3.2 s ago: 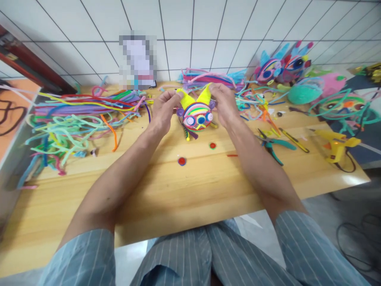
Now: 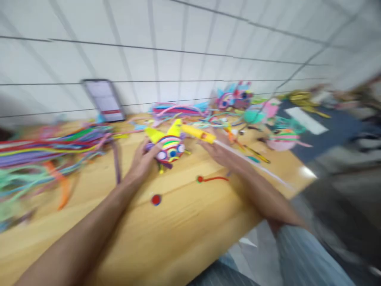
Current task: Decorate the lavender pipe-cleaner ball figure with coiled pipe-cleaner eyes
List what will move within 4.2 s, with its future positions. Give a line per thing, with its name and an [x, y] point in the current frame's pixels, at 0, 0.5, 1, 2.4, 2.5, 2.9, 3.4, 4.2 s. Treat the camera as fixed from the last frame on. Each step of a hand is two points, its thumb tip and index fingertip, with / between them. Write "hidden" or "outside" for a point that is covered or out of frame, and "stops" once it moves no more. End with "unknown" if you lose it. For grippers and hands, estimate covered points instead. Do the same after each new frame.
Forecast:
yellow hot glue gun: [200, 134] [197, 135] [199, 134] [202, 129] [202, 129] [202, 129] [202, 129] [218, 123]
right hand: [198, 139]/[194, 135] [201, 140]/[196, 134] [200, 140]/[196, 135] [196, 134]/[199, 133] [195, 134]/[200, 132] [196, 134]/[200, 131] [197, 135]/[199, 133] [203, 133]/[205, 131]

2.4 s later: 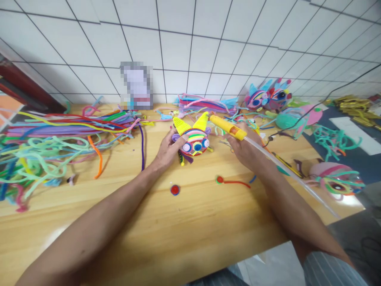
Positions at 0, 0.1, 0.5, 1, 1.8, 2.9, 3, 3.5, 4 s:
yellow hot glue gun: [229, 128] [229, 128] [229, 128] [229, 129] [250, 124] [206, 129] stops
right hand: [225, 133]/[227, 132] [225, 132]/[227, 131] [224, 133]/[227, 130] [225, 134]/[227, 132] [236, 132]/[236, 131] [205, 134]/[206, 131] stops

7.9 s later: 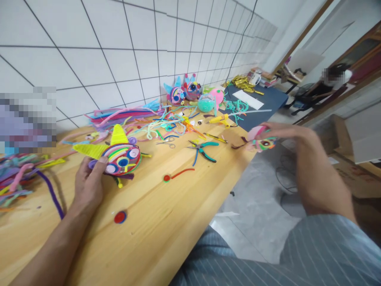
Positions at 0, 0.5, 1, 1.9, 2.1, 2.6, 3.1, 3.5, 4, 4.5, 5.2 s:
striped ball figure with yellow ears: hidden hidden [120, 162] [117, 160] [118, 159] [112, 166] [108, 166] [105, 168] [107, 167] [109, 166] [117, 159]
red coil with blue rim: [120, 217] [120, 217] [120, 217] [122, 215] [123, 215] [90, 162] [81, 149] [83, 149] [80, 148] [78, 152] [82, 147]
pink ball figure with green stripes: hidden [254, 48] [205, 91] stops

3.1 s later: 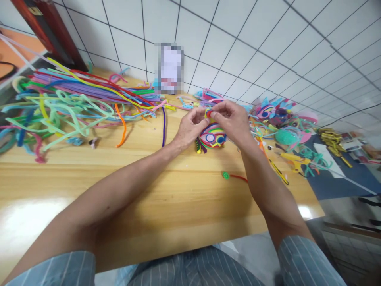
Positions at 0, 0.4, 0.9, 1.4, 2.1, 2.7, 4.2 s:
striped ball figure with yellow ears: [213, 135] [212, 136] [213, 135] [216, 136] [218, 135] stops
red coil with green rim: [225, 175] [225, 175] [225, 175] [225, 175] [226, 175] [252, 134] [234, 114]
left hand: [214, 118]/[209, 113] [214, 117]/[210, 114] [211, 114]/[211, 115] [214, 115]/[207, 113] [216, 131]/[208, 123] [218, 131]/[210, 126] [221, 131]/[211, 126]
right hand: [211, 114]/[211, 113] [210, 113]/[210, 111] [206, 111]/[209, 111] [243, 133]/[244, 131] [227, 176]/[224, 174] [252, 130]/[251, 128] [233, 114]/[236, 115]

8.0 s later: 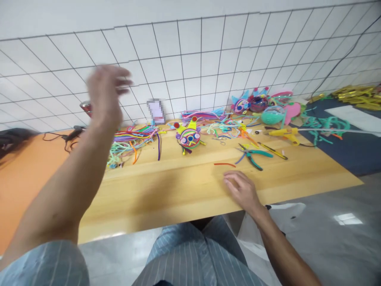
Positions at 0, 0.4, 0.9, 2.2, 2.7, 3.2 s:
left hand: [126, 71]/[128, 78] [208, 198]/[199, 208] [162, 135]/[159, 136] [178, 127]/[177, 126] [175, 122]/[173, 122] [177, 120]/[176, 123]
right hand: [223, 179]/[222, 181] [172, 226]/[175, 218] [217, 159]/[216, 164] [210, 104]/[210, 109] [200, 122]/[204, 121] [190, 118]/[194, 124]

